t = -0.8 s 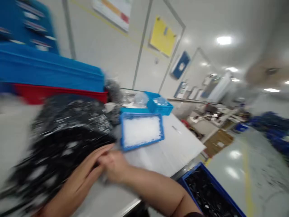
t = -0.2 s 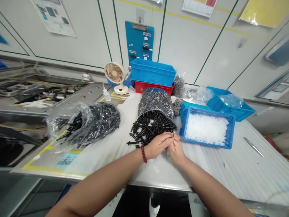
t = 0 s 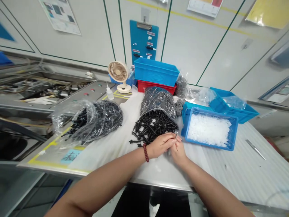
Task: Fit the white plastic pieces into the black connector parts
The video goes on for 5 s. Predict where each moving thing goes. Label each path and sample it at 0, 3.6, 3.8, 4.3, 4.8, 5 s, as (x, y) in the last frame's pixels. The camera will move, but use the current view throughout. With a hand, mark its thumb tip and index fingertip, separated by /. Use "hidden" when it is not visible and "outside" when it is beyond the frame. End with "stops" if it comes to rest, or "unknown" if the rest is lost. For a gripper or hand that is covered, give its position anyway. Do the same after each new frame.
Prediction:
left hand: (177, 140)/(181, 143) (166, 129)/(172, 124) (168, 132)/(174, 126) (169, 130)/(173, 126) (162, 123)/(163, 118) (156, 119)/(157, 116)

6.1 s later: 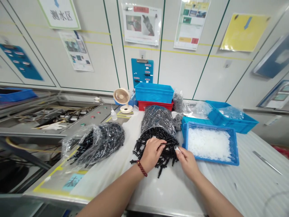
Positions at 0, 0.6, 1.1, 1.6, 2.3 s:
small white hand tool: (177, 149) (176, 154) stops
black plastic connector: (166, 144) (167, 150) (168, 154) stops
left hand: (164, 145)/(167, 144) (168, 150)/(169, 151) (168, 153)/(170, 154) (168, 151)/(170, 152) (168, 151)/(170, 152)
right hand: (176, 150)/(181, 158) (174, 154)/(177, 161) stops

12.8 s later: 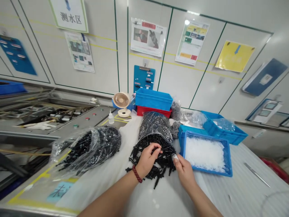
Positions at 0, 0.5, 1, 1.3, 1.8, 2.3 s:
small white hand tool: (175, 157) (175, 161) (171, 166) stops
black plastic connector: (158, 150) (160, 154) (164, 163) stops
left hand: (159, 149)/(161, 149) (162, 154)/(164, 155) (166, 163)/(166, 164) (166, 163)/(167, 164) (168, 163)/(169, 163) (166, 163)/(168, 165)
right hand: (174, 158)/(177, 167) (174, 161)/(178, 169) (170, 166)/(173, 171) stops

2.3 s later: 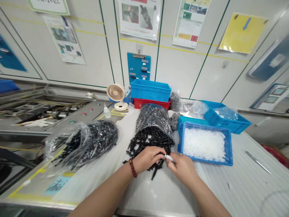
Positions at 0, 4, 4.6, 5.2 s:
small white hand tool: (169, 158) hidden (178, 155) (172, 153)
left hand: (163, 155)/(165, 157) (162, 156)/(164, 152) (166, 156)/(168, 154) (162, 150)/(165, 150)

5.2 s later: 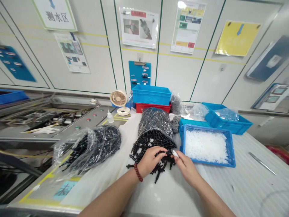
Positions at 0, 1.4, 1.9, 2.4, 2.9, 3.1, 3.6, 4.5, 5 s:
small white hand tool: (175, 154) (171, 158) (173, 162) (173, 162) (174, 161) (174, 162) (179, 159) (176, 157) (175, 160)
black plastic connector: (164, 153) (164, 155) (166, 159) (166, 159) (166, 157) (167, 158) (168, 155) (166, 154) (167, 157)
left hand: (165, 152)/(168, 151) (168, 153)/(170, 152) (166, 158)/(169, 160) (167, 159)/(169, 160) (167, 159)/(170, 159) (167, 158)/(169, 158) (166, 155)/(169, 152) (166, 153)/(169, 153) (167, 155)/(170, 156)
right hand: (175, 155)/(172, 157) (170, 163)/(171, 163) (173, 162)/(174, 168) (172, 162)/(174, 168) (172, 162)/(175, 168) (173, 161)/(175, 167) (173, 159)/(173, 160) (175, 157)/(176, 164) (174, 160)/(175, 165)

